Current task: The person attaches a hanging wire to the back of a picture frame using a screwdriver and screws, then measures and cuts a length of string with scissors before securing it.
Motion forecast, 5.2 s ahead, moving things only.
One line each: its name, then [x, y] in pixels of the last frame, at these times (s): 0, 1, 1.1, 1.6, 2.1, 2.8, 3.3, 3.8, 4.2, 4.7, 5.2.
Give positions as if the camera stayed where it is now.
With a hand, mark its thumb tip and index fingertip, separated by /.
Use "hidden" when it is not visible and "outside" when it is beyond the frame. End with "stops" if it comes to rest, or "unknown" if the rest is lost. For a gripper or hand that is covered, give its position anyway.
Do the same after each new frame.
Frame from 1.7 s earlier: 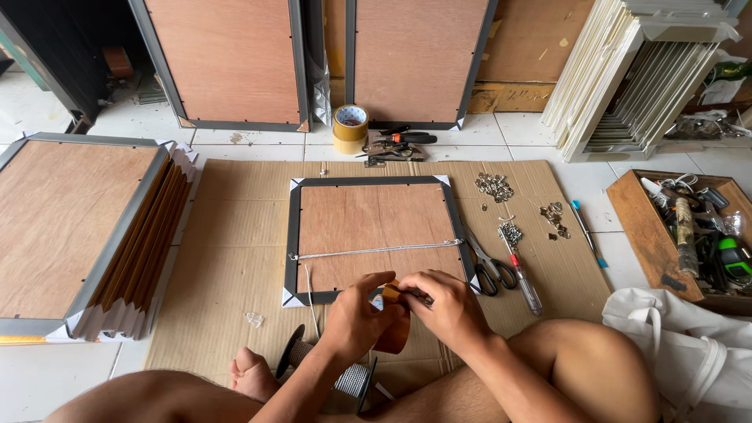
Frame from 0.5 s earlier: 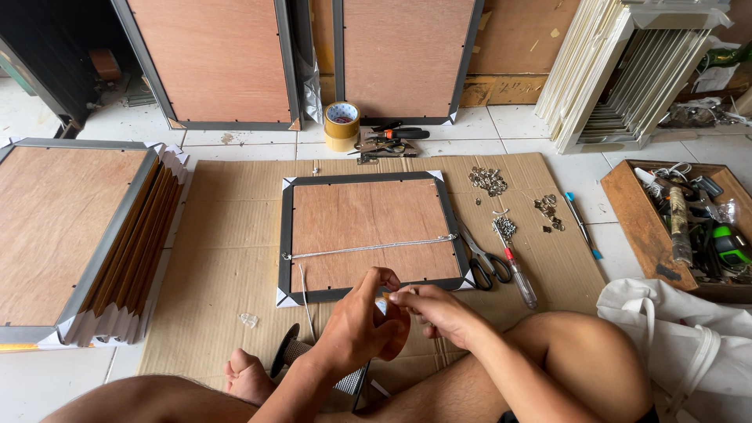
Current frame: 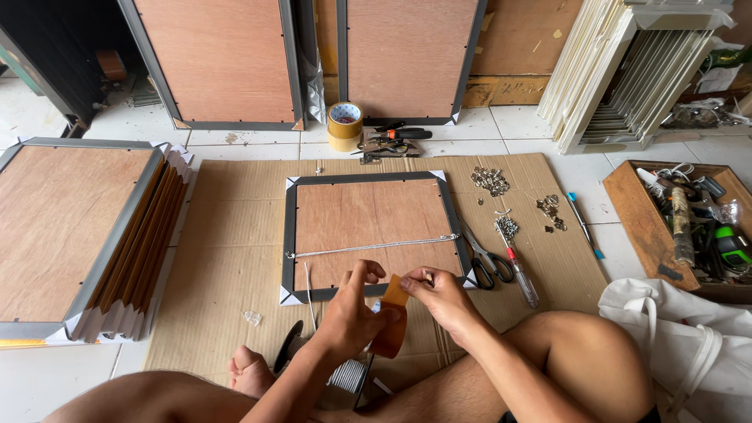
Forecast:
brown packing tape roll: [387, 328] [384, 324] [384, 324] [381, 322] [384, 323] [395, 337] [405, 343] stops
small piece of brown tape: hidden hidden hidden [384, 280] [392, 282] [416, 274] [412, 260] [470, 186] [449, 221] stops
flat metal cutter blade: hidden hidden hidden [408, 291] [436, 321] stops
left hand: [394, 316]/[381, 282] [390, 310]/[389, 274] [390, 310]/[389, 276] [385, 307]/[383, 271] [391, 314]/[392, 274] [418, 307]/[387, 269] [403, 264]/[406, 273] [442, 239]/[436, 225] [452, 234]/[449, 232] [445, 235]/[444, 234] [442, 233]/[445, 232]
right hand: [399, 281]/[400, 288] [398, 285]/[392, 281] [399, 286]/[390, 282] [411, 295]/[403, 289] [404, 283]/[399, 290] [427, 272]/[427, 279] [425, 271]/[408, 251] [475, 187]/[472, 185] [454, 221]/[452, 224] [452, 221]/[449, 225] [453, 230]/[451, 230]

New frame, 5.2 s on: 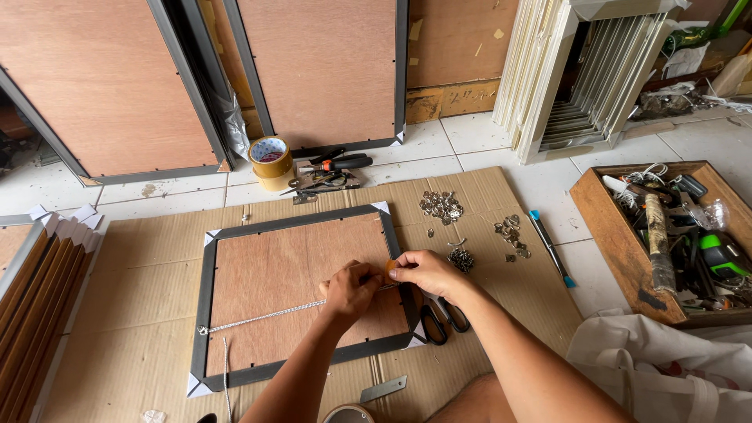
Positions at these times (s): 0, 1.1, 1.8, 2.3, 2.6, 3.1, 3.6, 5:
right hand: [392, 276]/[392, 275] [389, 286]/[383, 264] [382, 290]/[391, 284] [382, 288]/[395, 283] [381, 286]/[389, 284] [390, 283]/[393, 280] [388, 283]/[385, 281] [394, 287]/[384, 284]

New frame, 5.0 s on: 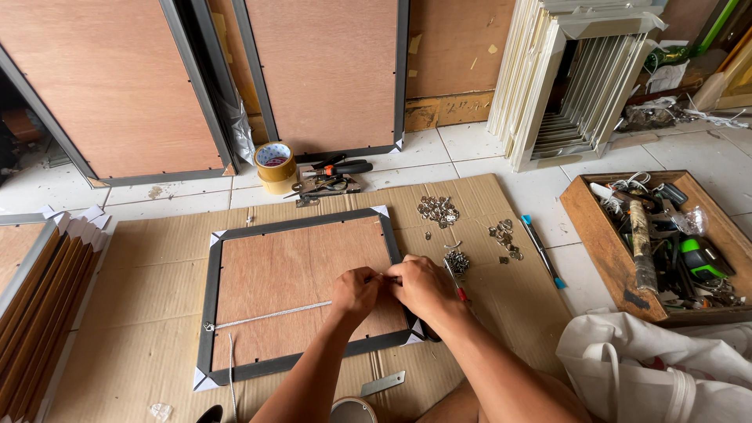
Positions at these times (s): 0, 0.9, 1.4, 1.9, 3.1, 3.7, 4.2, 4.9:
gold picture frame with hanging cord: [305, 294] [305, 294] [305, 294] [305, 294] [302, 295] [180, 226] hidden hidden
left hand: [376, 281]/[383, 284] [376, 280]/[382, 282] [378, 279]/[384, 281] [378, 277]/[383, 281] [327, 367]/[317, 334] [100, 230]/outside unknown
right hand: [394, 284]/[384, 282] [386, 288]/[386, 285] [391, 270]/[387, 270] [389, 279]/[383, 279] [363, 287]/[360, 262] [223, 239]/[245, 213] outside unknown

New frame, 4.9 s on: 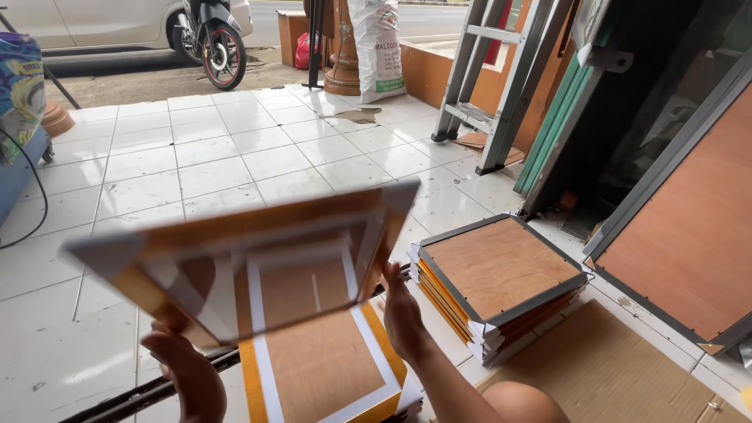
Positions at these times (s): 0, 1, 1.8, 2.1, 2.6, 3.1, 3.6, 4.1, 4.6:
gold picture frame with hanging cord: [259, 264] [308, 345] [316, 347] [340, 330] [340, 330] [340, 330] hidden hidden hidden
gold picture frame without cord: [499, 266] [499, 266] [499, 266] [499, 266] [492, 268] [489, 266] [711, 400] outside outside
left hand: [151, 342]/[158, 325] [244, 346]/[243, 341] [251, 347]/[259, 356] [254, 316]/[228, 313] [495, 314]/[451, 322] [496, 302]/[478, 287] [649, 362]/[645, 354] [590, 422]/[582, 413] outside/[580, 403]
right hand: [396, 264]/[379, 254] [364, 317]/[379, 311] [367, 308]/[368, 331] [444, 284]/[434, 287] [549, 334]/[533, 334] [555, 293]/[525, 299] outside outside outside

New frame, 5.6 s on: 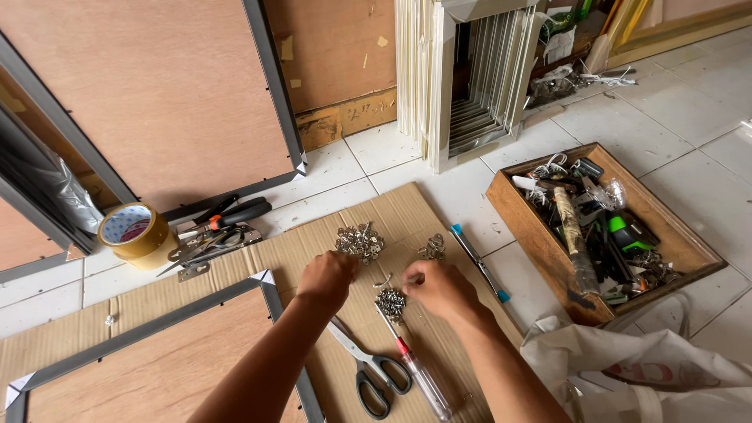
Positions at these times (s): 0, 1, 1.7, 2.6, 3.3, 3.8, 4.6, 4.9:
screwdriver with clear and red handle: [414, 363] [414, 363] [414, 363] [414, 363] [414, 363] [414, 363] [414, 363] [417, 378]
left hand: [346, 282]/[348, 282] outside outside outside outside outside outside outside
right hand: [405, 288]/[403, 280] [371, 342]/[375, 337] outside [277, 386]/[278, 390] outside outside outside [376, 420]/[385, 377]

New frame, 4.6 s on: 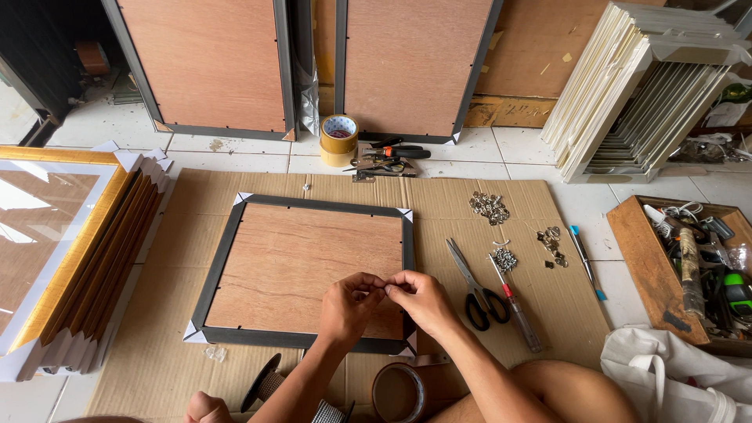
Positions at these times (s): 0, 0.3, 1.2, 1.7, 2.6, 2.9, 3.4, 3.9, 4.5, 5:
screwdriver with clear and red handle: [516, 305] [522, 318] [462, 266] [452, 267] [430, 267] [431, 272] [435, 275] [431, 278] [434, 280] [430, 284]
small metal ring hanger: [384, 286] [391, 292] [413, 280] [413, 282] [415, 284] [415, 286] hidden hidden hidden hidden
left hand: [384, 290]/[384, 290] [391, 296]/[393, 293] [411, 282]/[412, 275] [411, 286]/[412, 278] stops
right hand: [387, 289]/[384, 288] [500, 320]/[508, 300] [485, 271]/[466, 263] [470, 272]/[456, 265] [442, 265]/[435, 271] [418, 248]/[453, 252] [433, 253]/[464, 266] [428, 262]/[472, 277] [451, 277]/[437, 278] [453, 283]/[430, 289]

